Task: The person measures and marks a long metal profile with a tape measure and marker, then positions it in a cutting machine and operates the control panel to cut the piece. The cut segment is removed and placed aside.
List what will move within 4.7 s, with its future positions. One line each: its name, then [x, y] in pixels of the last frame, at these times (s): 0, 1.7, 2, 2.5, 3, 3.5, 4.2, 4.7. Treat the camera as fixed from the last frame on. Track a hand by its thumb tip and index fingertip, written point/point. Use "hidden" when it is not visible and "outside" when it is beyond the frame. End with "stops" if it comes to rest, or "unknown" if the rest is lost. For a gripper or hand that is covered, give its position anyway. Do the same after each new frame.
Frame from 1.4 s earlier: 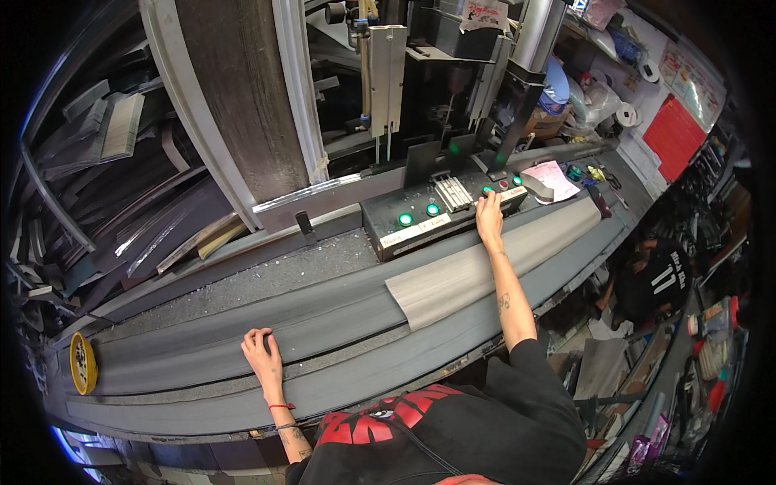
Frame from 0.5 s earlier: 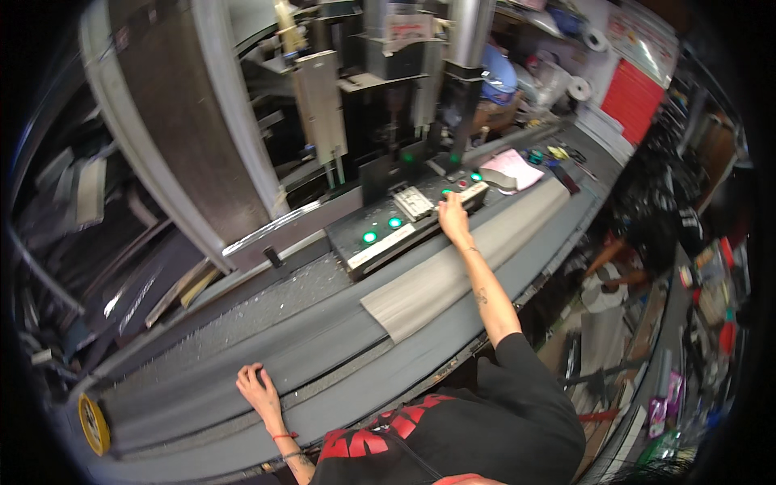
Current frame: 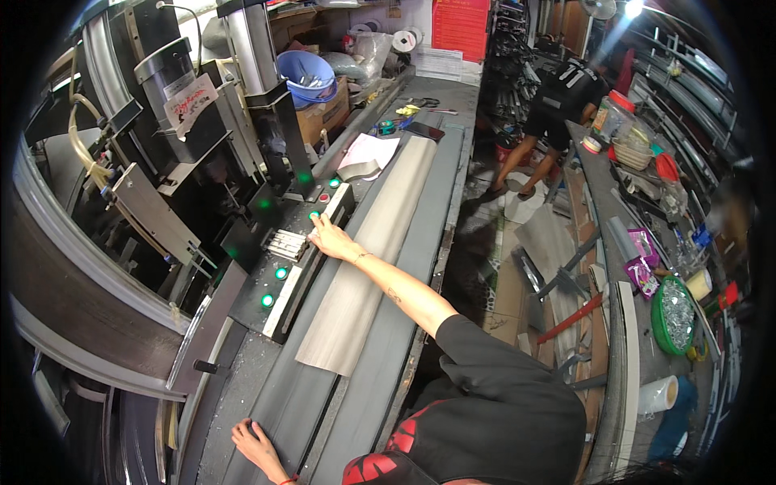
right hand: [310, 237]/[313, 214] [316, 215]/[321, 212] [317, 213]/[323, 214] [317, 219]/[320, 210] [281, 314]/[270, 302] [275, 309]/[267, 298] [264, 308]/[263, 297] [300, 288]/[284, 262]

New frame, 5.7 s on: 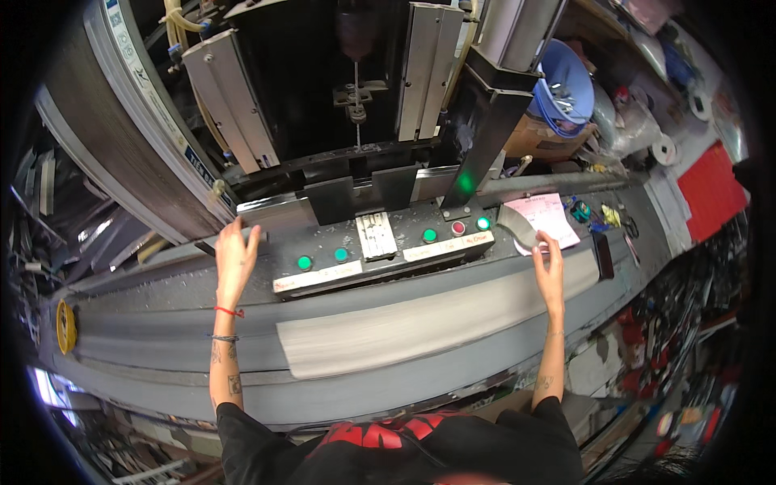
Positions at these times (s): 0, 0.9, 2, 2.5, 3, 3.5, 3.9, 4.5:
short beige wood-grain metal profile: [361, 195] [440, 209] [460, 198] [433, 181] stops
left hand: [255, 228]/[239, 219] [318, 233]/[323, 222] [328, 284]/[318, 254] [321, 301]/[315, 272] [339, 280]/[346, 256] [358, 270]/[367, 243] [355, 261]/[363, 236] [280, 381]/[271, 362]
right hand: [536, 251]/[540, 232] [548, 185]/[554, 183] [553, 186]/[560, 181] [560, 205]/[565, 196] [530, 331]/[546, 314] [494, 428]/[511, 426] [500, 422]/[516, 419] [456, 395]/[468, 383]

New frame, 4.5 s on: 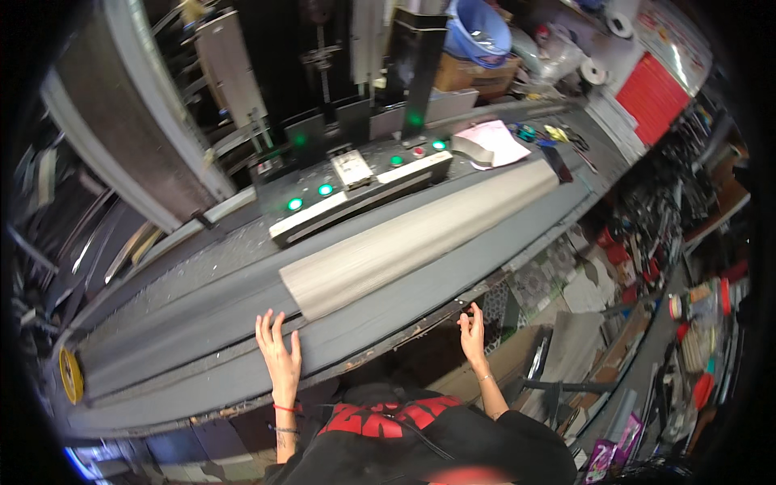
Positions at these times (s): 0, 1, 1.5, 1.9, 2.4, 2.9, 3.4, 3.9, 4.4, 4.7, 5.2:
left hand: [293, 334]/[280, 315] [327, 295]/[327, 286] [320, 298]/[319, 289] [322, 295]/[322, 287] [332, 294]/[332, 287] stops
right hand: [462, 315]/[470, 304] [394, 168]/[399, 166] [392, 177]/[398, 170] [393, 172]/[399, 168] [400, 165]/[402, 167] stops

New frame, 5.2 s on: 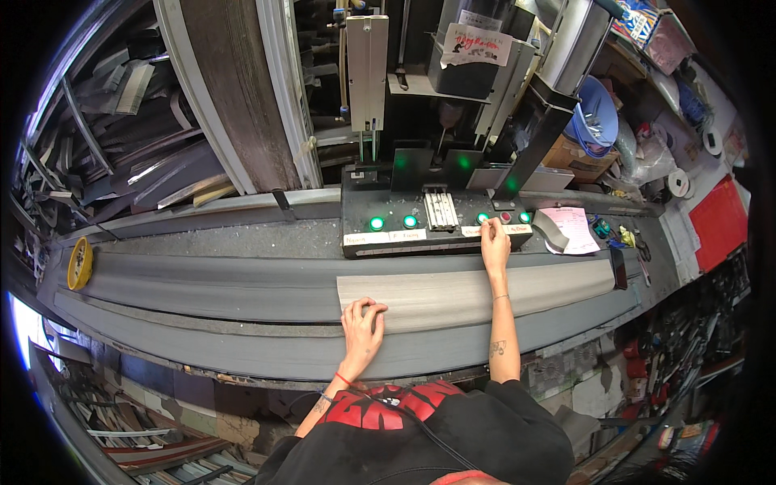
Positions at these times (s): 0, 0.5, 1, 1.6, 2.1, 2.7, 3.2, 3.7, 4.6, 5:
left hand: [382, 318]/[383, 310] [381, 317]/[384, 310] [380, 318]/[382, 310] [385, 266]/[383, 240] [386, 251]/[385, 223] [386, 254]/[385, 227] [385, 253]/[385, 228] [389, 258]/[382, 235] [276, 342]/[268, 332] [276, 342]/[273, 333]
right hand: [485, 222]/[487, 227] [482, 223]/[485, 227] [480, 217]/[485, 223] [501, 270]/[502, 263] [504, 271]/[504, 263] [481, 227]/[485, 223] stops

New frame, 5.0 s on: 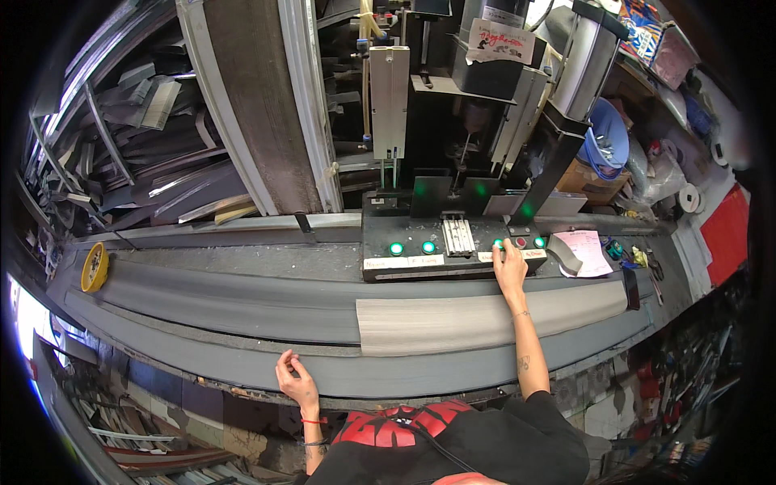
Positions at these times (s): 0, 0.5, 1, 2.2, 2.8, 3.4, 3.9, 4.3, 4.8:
left hand: [293, 360]/[290, 352] [295, 360]/[297, 356] [297, 360]/[299, 355] [294, 359]/[296, 354] [294, 359]/[296, 355] [345, 318]/[340, 302] [400, 276]/[402, 247] [410, 274]/[416, 247] [419, 294]/[415, 269]
right hand: [496, 247]/[503, 247] [497, 247]/[504, 248] [501, 242]/[507, 247] [500, 242]/[504, 245] [497, 242]/[502, 247] [494, 247]/[503, 244] [494, 248]/[501, 244] [524, 256]/[527, 247] [534, 245]/[538, 249]

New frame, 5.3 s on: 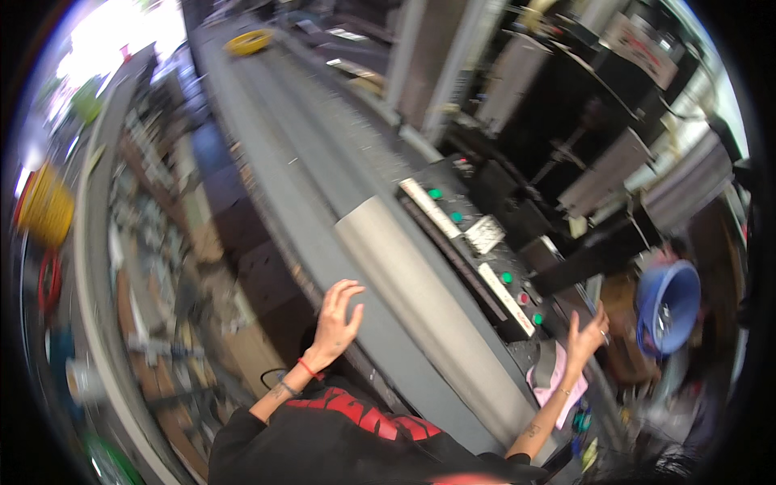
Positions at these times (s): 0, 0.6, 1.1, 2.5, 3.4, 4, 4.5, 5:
short beige wood-grain metal profile: [548, 264] [589, 289] hidden [460, 311] [439, 286] hidden hidden hidden
left hand: [359, 307]/[359, 291] [318, 417]/[314, 411] [335, 433]/[333, 428] [341, 408]/[336, 399] [263, 320]/[265, 322] [283, 358]/[285, 361] [300, 443]/[302, 442] outside
right hand: [577, 313]/[602, 304] [518, 327]/[533, 298] [432, 389]/[430, 364] [516, 367]/[527, 344] [437, 314]/[456, 269] [337, 244]/[325, 199] [307, 362]/[291, 353] [312, 389]/[306, 381]

